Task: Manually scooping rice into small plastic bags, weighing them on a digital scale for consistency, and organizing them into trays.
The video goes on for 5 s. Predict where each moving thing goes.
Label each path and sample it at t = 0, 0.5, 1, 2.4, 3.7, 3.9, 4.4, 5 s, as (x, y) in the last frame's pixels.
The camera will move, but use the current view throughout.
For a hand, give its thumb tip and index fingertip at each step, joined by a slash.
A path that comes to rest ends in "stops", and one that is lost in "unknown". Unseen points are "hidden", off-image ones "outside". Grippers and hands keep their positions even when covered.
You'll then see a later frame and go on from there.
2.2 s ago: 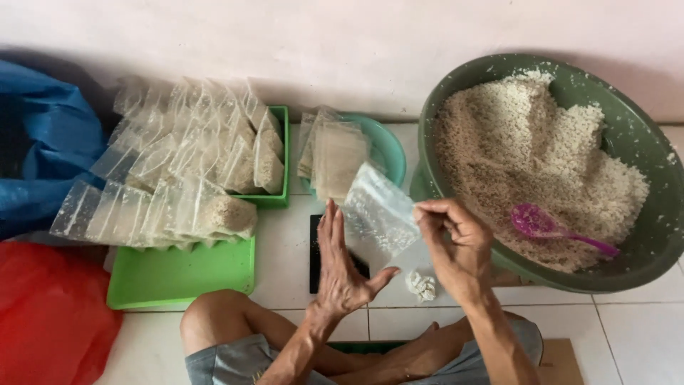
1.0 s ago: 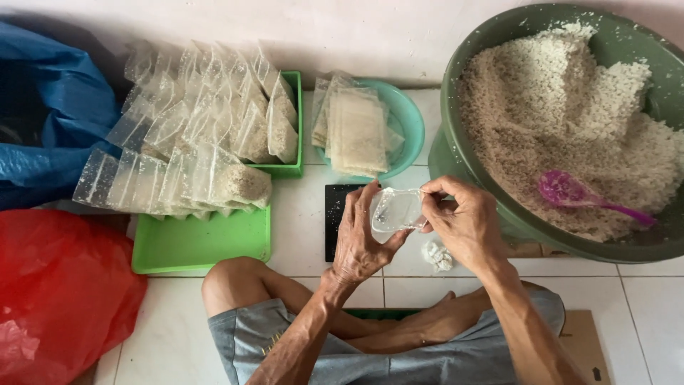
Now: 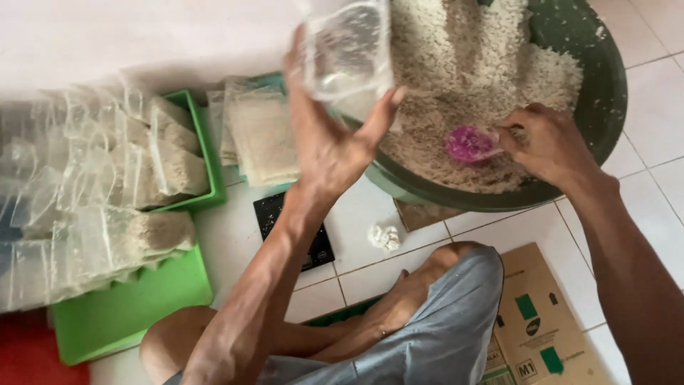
small clear plastic bag: (347, 59) (395, 42) (408, 55) (432, 61) (423, 65) (424, 65) (419, 62) (420, 59)
magenta plastic scoop: (481, 144) (479, 140) (515, 70) (524, 36) (435, 36) (445, 30) (494, 106) (482, 108)
left hand: (402, 102)/(306, 27) (430, 72)/(372, 25) (435, 86)/(383, 26) (445, 95)/(402, 29) (449, 100)/(384, 38) (441, 104)/(381, 39) (432, 100)/(379, 42) (435, 96)/(379, 42)
right hand: (508, 138)/(507, 126) (513, 148)/(508, 142) (558, 68)/(560, 75) (577, 35)/(569, 32) (487, 21)/(486, 10) (497, 23)/(502, 17) (533, 95)/(532, 97) (452, 131)/(452, 132)

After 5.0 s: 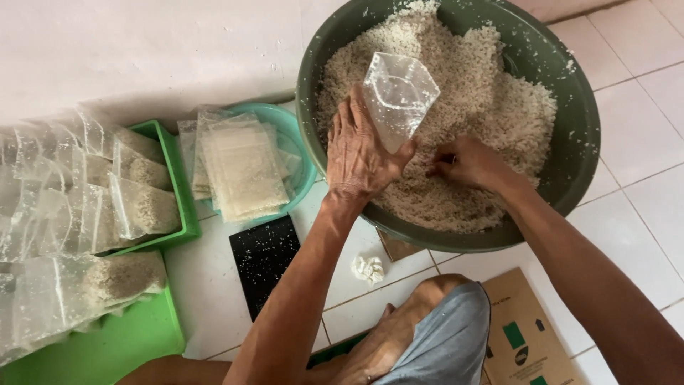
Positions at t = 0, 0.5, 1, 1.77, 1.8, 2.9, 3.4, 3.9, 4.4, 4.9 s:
magenta plastic scoop: (465, 142) (455, 143) (495, 43) (420, 78) (418, 82) (492, 151) (478, 159) (465, 167) (507, 69) (463, 46)
right hand: (435, 165)/(435, 165) (485, 150)/(480, 145) (554, 47)/(550, 35) (461, 62)/(460, 67) (465, 61)/(466, 69) (526, 148)/(526, 150) (453, 178)/(450, 176) (487, 171)/(487, 167) (559, 79)/(554, 72) (512, 43)/(516, 33)

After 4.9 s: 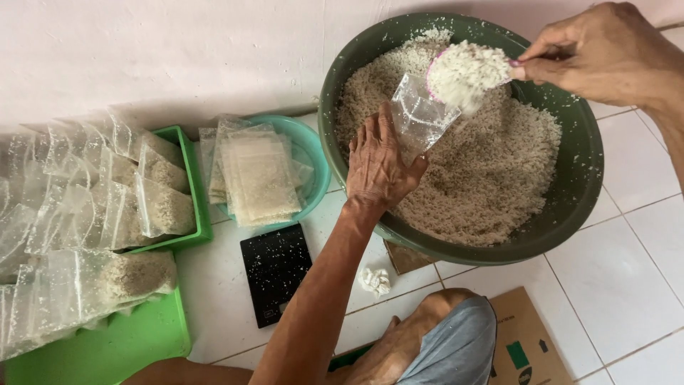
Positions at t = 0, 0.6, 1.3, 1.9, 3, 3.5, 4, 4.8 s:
magenta plastic scoop: (483, 72) (437, 102) (516, 68) (446, 196) (480, 78) (453, 90) (482, 184) (483, 202)
left hand: (426, 158)/(383, 101) (435, 158)/(385, 102) (420, 147)/(392, 116) (421, 150)/(387, 114) (421, 159)/(394, 118) (417, 159)/(396, 117) (417, 159)/(393, 120) (421, 161)/(391, 120)
right hand: (530, 72)/(533, 63) (488, 81)/(492, 89) (572, 71)/(568, 69) (475, 197)/(477, 197) (533, 75)/(537, 67) (510, 69)/(524, 87) (518, 188)/(517, 188) (457, 162)/(463, 159)

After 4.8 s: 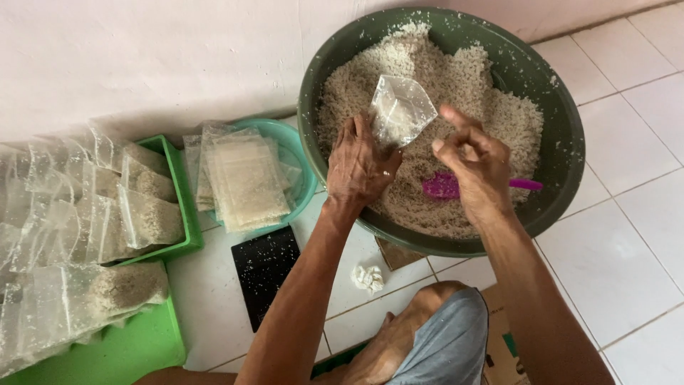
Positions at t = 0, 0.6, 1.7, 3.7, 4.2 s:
small clear plastic bag: (402, 113) (400, 114) (480, 113) (442, 117) (453, 121)
left hand: (401, 152)/(370, 115) (404, 152)/(374, 118) (450, 169)/(407, 95) (433, 147)/(383, 107) (435, 168)/(417, 120)
right hand: (433, 150)/(439, 147) (424, 113)/(431, 101) (529, 51)/(530, 53) (473, 74)/(472, 75) (487, 80)/(483, 82)

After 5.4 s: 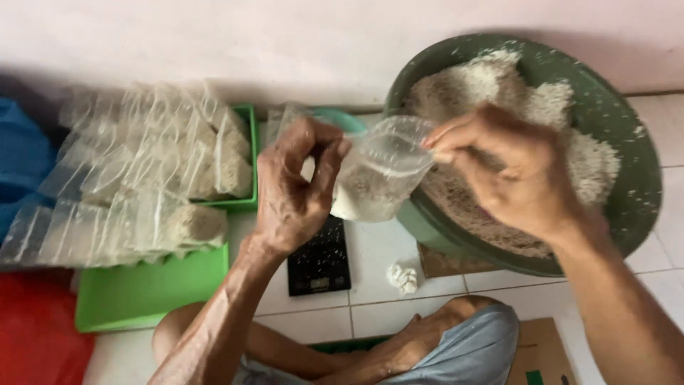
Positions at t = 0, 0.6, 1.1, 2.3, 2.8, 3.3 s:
small clear plastic bag: (379, 173) (308, 234) (309, 235) stops
left hand: (347, 146)/(342, 151) (281, 221)/(285, 226) (288, 232)/(284, 230) (562, 214)/(536, 180) (538, 205)/(530, 172) (372, 236)/(369, 215)
right hand: (444, 142)/(441, 152) (337, 223)/(332, 230) (329, 240)/(320, 227) (555, 211)/(548, 193) (593, 200)/(592, 209) (441, 243)/(436, 236)

